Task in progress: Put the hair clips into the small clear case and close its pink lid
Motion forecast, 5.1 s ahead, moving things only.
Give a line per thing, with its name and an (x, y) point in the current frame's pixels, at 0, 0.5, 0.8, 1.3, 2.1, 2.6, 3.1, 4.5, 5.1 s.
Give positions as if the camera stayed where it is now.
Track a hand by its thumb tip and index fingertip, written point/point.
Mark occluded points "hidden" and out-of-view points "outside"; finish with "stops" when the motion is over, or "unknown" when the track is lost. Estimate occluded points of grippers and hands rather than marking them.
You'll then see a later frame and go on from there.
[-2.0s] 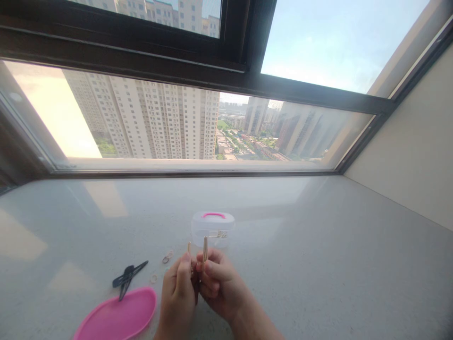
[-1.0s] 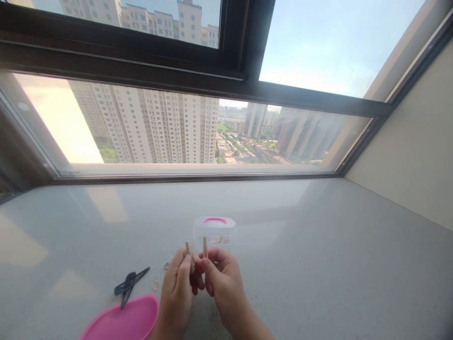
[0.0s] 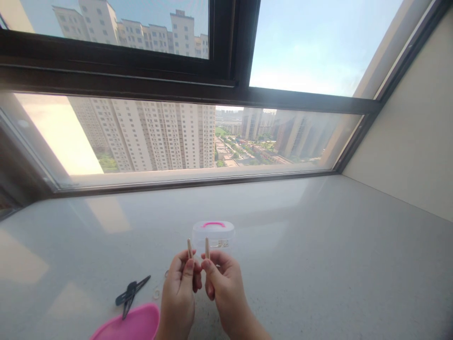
left hand: (194, 258)/(196, 254) (195, 260)/(188, 241) (197, 263)/(192, 244) (195, 263)/(189, 244) (194, 265)/(190, 245) (194, 265)/(190, 244) (194, 262)/(189, 243) (201, 266)/(191, 243) (199, 263)/(193, 244)
right hand: (205, 258)/(201, 261) (204, 260)/(202, 254) (204, 261)/(203, 243) (206, 264)/(208, 241) (207, 264)/(204, 244) (209, 262)/(206, 243) (208, 265)/(209, 245) (209, 265)/(210, 244) (206, 266)/(207, 247)

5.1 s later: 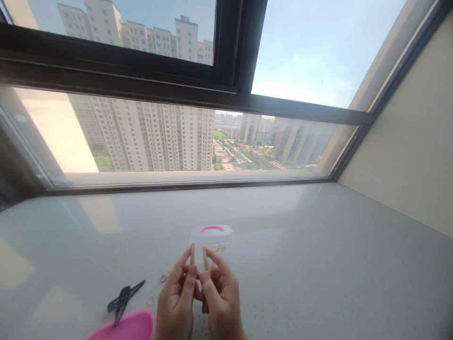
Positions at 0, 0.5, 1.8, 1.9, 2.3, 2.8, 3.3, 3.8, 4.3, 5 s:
gold hair clip: (193, 256) (193, 258) (193, 258) (192, 258) (191, 258) (189, 264) (184, 258) (183, 261) (191, 260) (190, 260)
left hand: (196, 268)/(190, 248) (198, 268)/(192, 250) (198, 268)/(190, 249) (198, 268)/(193, 251) (195, 269)/(191, 261) (196, 267)/(192, 270) (192, 264)/(188, 263) (186, 265)/(189, 263) (189, 265)/(191, 265) (204, 271)/(197, 261)
right hand: (204, 271)/(205, 252) (206, 269)/(205, 251) (203, 270)/(208, 246) (203, 272)/(205, 249) (202, 274)/(201, 264) (201, 271)/(200, 275) (210, 265)/(202, 269) (212, 265)/(199, 275) (209, 265)/(198, 272) (214, 262)/(203, 269)

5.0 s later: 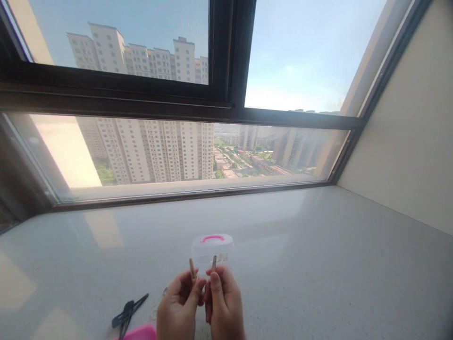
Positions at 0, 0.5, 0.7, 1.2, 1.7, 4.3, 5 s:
left hand: (206, 281)/(200, 272) (195, 276)/(195, 268) (196, 276)/(196, 266) (197, 278)/(196, 262) (196, 279)/(195, 262) unknown
right hand: (215, 271)/(206, 279) (217, 272)/(207, 278) (216, 272)/(207, 277) (213, 273)/(203, 273) stops

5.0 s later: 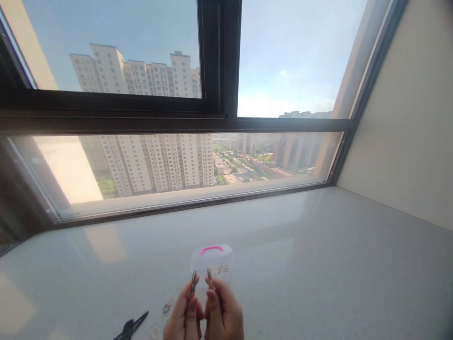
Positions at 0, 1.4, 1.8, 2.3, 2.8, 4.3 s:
gold hair clip: (193, 285) (189, 301) (193, 292) (197, 295) stops
gold hair clip: (210, 280) (216, 296) (205, 294) (205, 297) stops
left hand: (196, 298)/(196, 279) (192, 315)/(196, 298) (198, 302)/(202, 297) (201, 303)/(204, 299) (204, 306)/(205, 301) (203, 306)/(206, 304)
right hand: (210, 289)/(201, 285) (217, 308)/(208, 310) (205, 298)/(201, 314) (206, 304)/(200, 316) (205, 311)/(201, 315) (204, 308)/(202, 317)

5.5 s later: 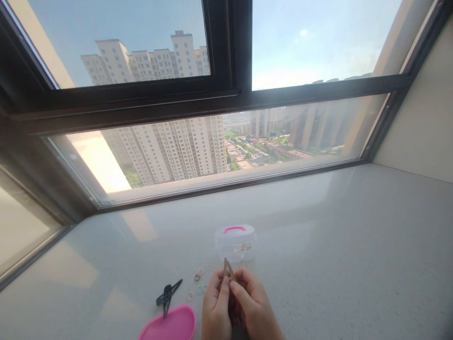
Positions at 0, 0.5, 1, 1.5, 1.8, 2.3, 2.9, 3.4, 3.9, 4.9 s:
left hand: (233, 275)/(236, 275) (234, 276)/(234, 280) (235, 278)/(235, 279) (235, 278)/(236, 279) (235, 277)/(236, 280) (235, 279)/(235, 280) (232, 276)/(233, 279) (229, 275)/(232, 279) (227, 274)/(230, 278) (233, 277)/(232, 285)

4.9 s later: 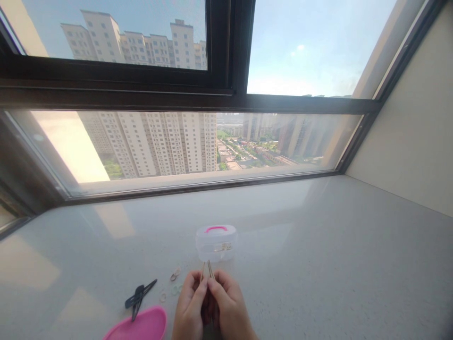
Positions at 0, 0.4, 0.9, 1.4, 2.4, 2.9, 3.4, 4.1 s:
gold hair clip: (210, 270) (212, 268) (212, 269) (213, 268) (216, 268) (220, 271) (222, 273) (217, 280)
left hand: (210, 278)/(208, 285) (211, 276)/(209, 286) (211, 277)/(209, 289) (210, 275)/(208, 288) (204, 272)/(208, 275) (208, 282)/(213, 283) (206, 285)/(209, 295) (205, 280)/(203, 305)
right hand: (207, 277)/(208, 292) (212, 274)/(213, 292) (211, 275)/(212, 294) (212, 274)/(212, 294) (216, 271)/(209, 276) (218, 282)/(212, 281) (221, 278)/(217, 294) (219, 274)/(221, 301)

